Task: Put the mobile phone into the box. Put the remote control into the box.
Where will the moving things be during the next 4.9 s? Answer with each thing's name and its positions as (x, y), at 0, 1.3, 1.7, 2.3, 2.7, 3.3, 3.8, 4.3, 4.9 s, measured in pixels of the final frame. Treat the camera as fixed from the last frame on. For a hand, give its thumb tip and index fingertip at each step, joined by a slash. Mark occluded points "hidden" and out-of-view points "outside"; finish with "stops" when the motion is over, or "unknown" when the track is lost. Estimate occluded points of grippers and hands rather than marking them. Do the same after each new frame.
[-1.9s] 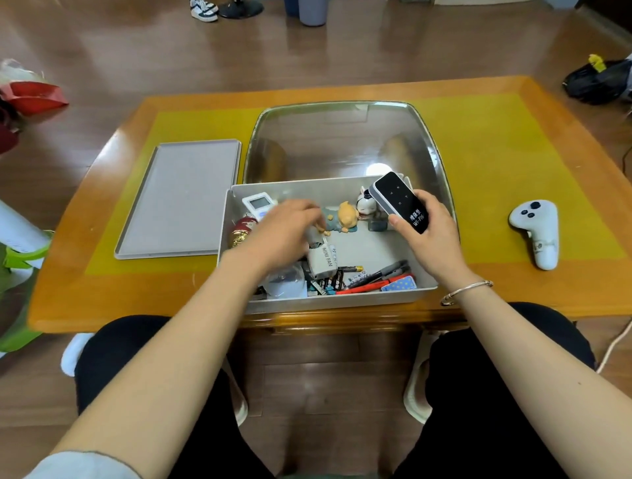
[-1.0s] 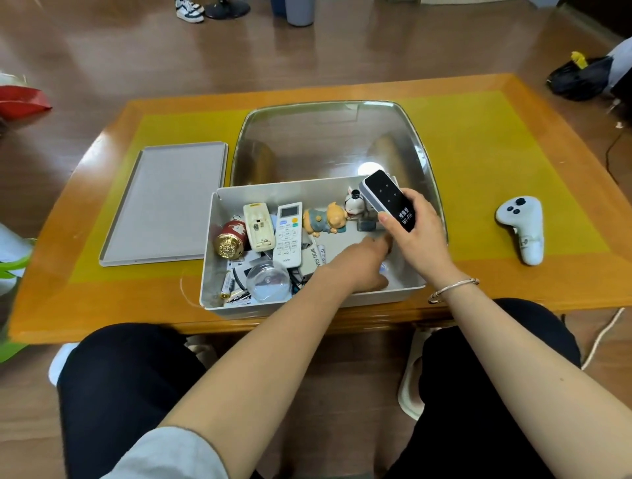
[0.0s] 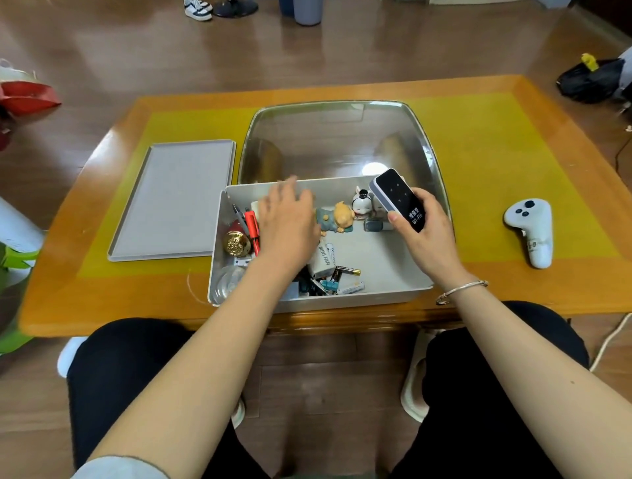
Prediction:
black phone-like device: (398, 200) (369, 253) (369, 247) (367, 238) (366, 236) (365, 237) (364, 238) (367, 238) (374, 237)
left hand: (317, 222)/(309, 197) (333, 273)/(342, 265) (346, 271)/(352, 259) (353, 269)/(359, 234) (352, 269)/(353, 232) (321, 213)/(322, 204) (319, 215)/(325, 206) (304, 221)/(301, 201) (252, 229)/(238, 214)
right hand: (389, 211)/(405, 189) (364, 266)/(371, 237) (382, 248)/(368, 241) (368, 251)/(374, 238) (359, 248)/(372, 239) (359, 248)/(372, 241) (359, 249)/(371, 240) (357, 255)/(373, 247) (314, 252)/(327, 263)

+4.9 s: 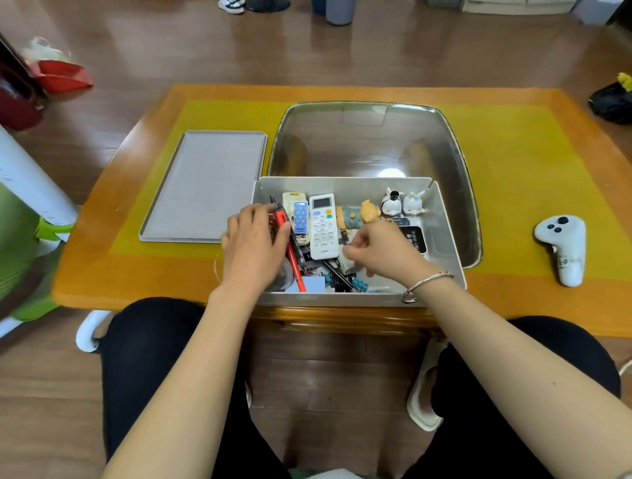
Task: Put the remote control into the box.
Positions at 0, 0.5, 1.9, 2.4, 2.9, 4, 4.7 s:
white remote with colored buttons: (323, 226) (322, 226) (327, 236) (317, 229) hidden (283, 238) (283, 238)
cream remote control: (295, 214) (295, 214) (295, 214) (295, 214) (297, 228) (334, 220) (322, 234)
left hand: (286, 221)/(272, 205) (276, 232)/(270, 222) (288, 220)/(281, 205) (288, 239)/(277, 235) (267, 222)/(264, 218) (241, 222)/(238, 217) (285, 226)/(257, 210)
right hand: (343, 249)/(355, 261) (312, 236)/(325, 231) (333, 256)/(332, 225) (314, 232)/(310, 218) (294, 238)/(290, 215) (350, 204)/(349, 194) (333, 235)/(335, 237)

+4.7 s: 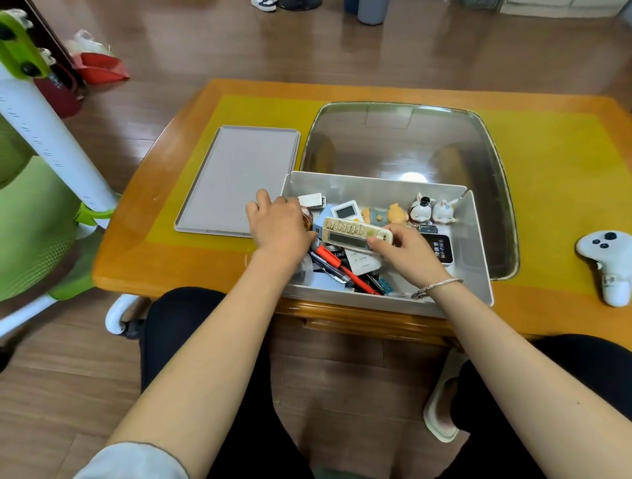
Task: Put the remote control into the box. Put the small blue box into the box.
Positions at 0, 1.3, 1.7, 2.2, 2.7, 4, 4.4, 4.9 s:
cream remote control: (357, 235) (327, 251) (331, 242) stops
red and gold canister: (305, 218) (283, 194) (289, 200) (294, 200) (315, 190) (293, 214) stops
small blue box-shaped charger: (328, 218) (328, 218) (328, 218) (328, 218) (374, 189) (376, 234) (397, 241) (400, 242)
left hand: (318, 225)/(292, 208) (283, 211)/(262, 183) (290, 218)/(275, 185) (292, 216)/(277, 188) (310, 202)/(300, 173) (386, 245)/(361, 216) (388, 249)/(382, 211) (385, 253)/(382, 215)
right hand: (368, 237)/(368, 239) (343, 252)/(334, 226) (348, 226)/(331, 217) (334, 224)/(321, 211) (369, 201)/(375, 188) (391, 256)/(382, 216) (389, 254)/(389, 229) (394, 254)/(393, 230)

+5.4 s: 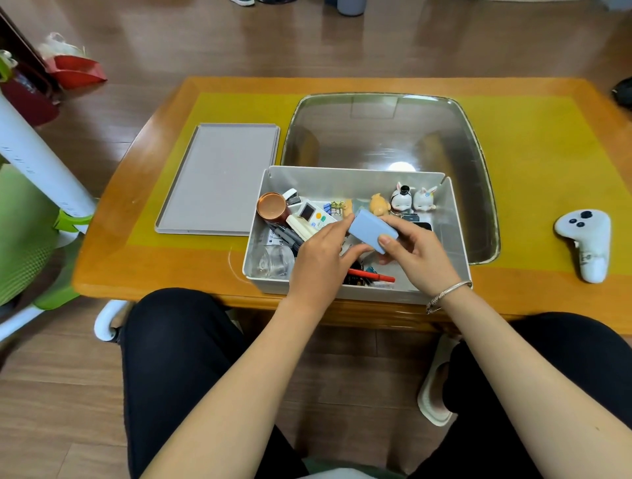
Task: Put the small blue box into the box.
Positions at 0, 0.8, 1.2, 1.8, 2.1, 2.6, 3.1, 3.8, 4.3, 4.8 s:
small blue box-shaped charger: (372, 230) (372, 235) (392, 244) (426, 267) (433, 267) (439, 272) (437, 274) (438, 275) (438, 270) (437, 266)
left hand: (368, 248)/(349, 213) (367, 254)/(354, 234) (392, 270)/(395, 215) (425, 288)/(425, 253) (451, 277)/(425, 264) (450, 320)/(433, 273) (439, 309)/(431, 280) (443, 305)/(433, 262) (312, 235)/(309, 219) (297, 262)/(291, 240)
right hand: (377, 236)/(371, 218) (362, 249)/(375, 214) (385, 272)/(398, 222) (448, 241)/(456, 215) (452, 233)/(455, 213) (454, 230)/(454, 213) (454, 229)/(453, 213) (451, 230)/(458, 214) (357, 247)/(353, 238) (307, 272)/(296, 262)

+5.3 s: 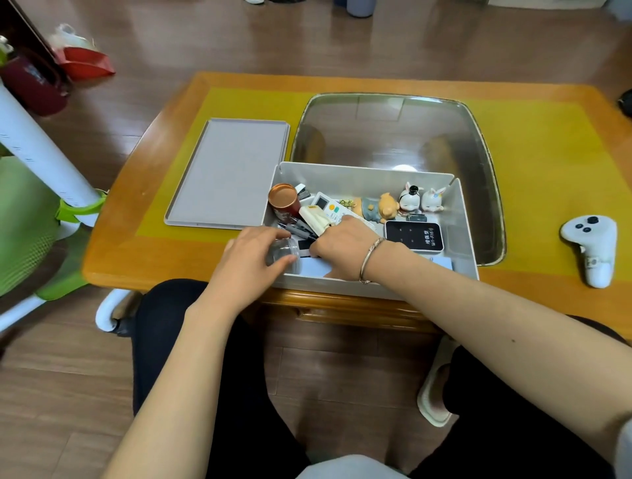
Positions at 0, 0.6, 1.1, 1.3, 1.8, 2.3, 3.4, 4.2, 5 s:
small blue box-shaped charger: (315, 267) (323, 239) (358, 226) (362, 225) (381, 227) (386, 234) (386, 230) (424, 244) (421, 271)
left hand: (294, 254)/(288, 230) (313, 257)/(314, 220) (362, 245)/(348, 219) (366, 240)/(354, 214) (386, 243)/(373, 219) (375, 253)/(372, 208) (377, 248)/(371, 226) (417, 313)/(411, 278) (404, 294)/(413, 262)
right hand: (316, 265)/(317, 254) (328, 249)/(321, 215) (370, 238)/(371, 210) (372, 250)/(369, 223) (372, 250)/(379, 218) (387, 246)/(391, 223) (382, 245)/(389, 223) (420, 268)/(420, 222) (457, 242)/(427, 227)

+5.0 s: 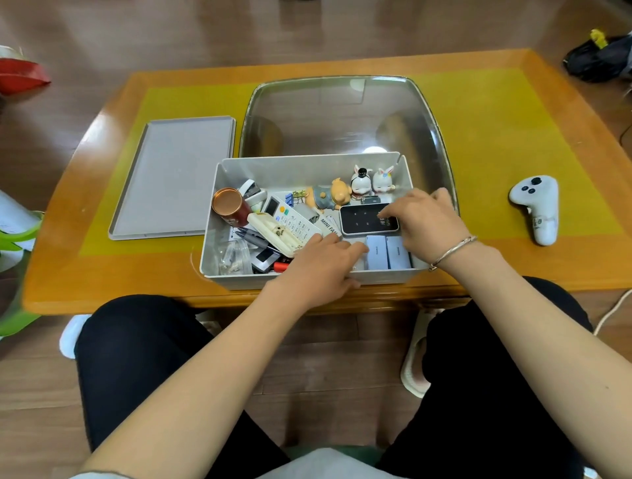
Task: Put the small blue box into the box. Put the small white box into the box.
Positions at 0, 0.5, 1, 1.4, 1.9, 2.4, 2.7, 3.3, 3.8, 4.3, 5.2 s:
white remote with colored buttons: (292, 221) (292, 221) (292, 221) (292, 221) (292, 221) (292, 221) (299, 215) (324, 207) (302, 267) stops
red and gold canister: (230, 206) (230, 206) (230, 206) (230, 206) (230, 206) (230, 206) (230, 206) (230, 214) (223, 186) (191, 180) (197, 180)
small blue box-shaped charger: (376, 253) (379, 253) (378, 255) (361, 236) stops
small white box-shaped plug: hidden hidden hidden hidden hidden hidden hidden hidden hidden (252, 233) (261, 210)
gray storage box: (312, 219) (312, 219) (312, 219) (312, 219) (315, 221) (331, 213) stops
left hand: (362, 278)/(367, 245) (371, 273)/(379, 251) (371, 272)/(379, 252) (358, 264)/(356, 249) (216, 218)/(196, 203) (234, 237)/(222, 209) (232, 233)/(220, 210) (241, 215)/(223, 181) (245, 195)/(227, 160) (215, 190)/(189, 157) (219, 192)/(195, 157)
right hand: (407, 220)/(377, 208) (400, 235)/(374, 228) (398, 237)/(375, 230) (365, 231)/(366, 223) (326, 275)/(330, 276) (339, 239)/(344, 233) (315, 224)/(326, 217) (346, 221)/(346, 211) (313, 230)/(319, 231) (261, 234)/(266, 233) (261, 226)/(259, 198)

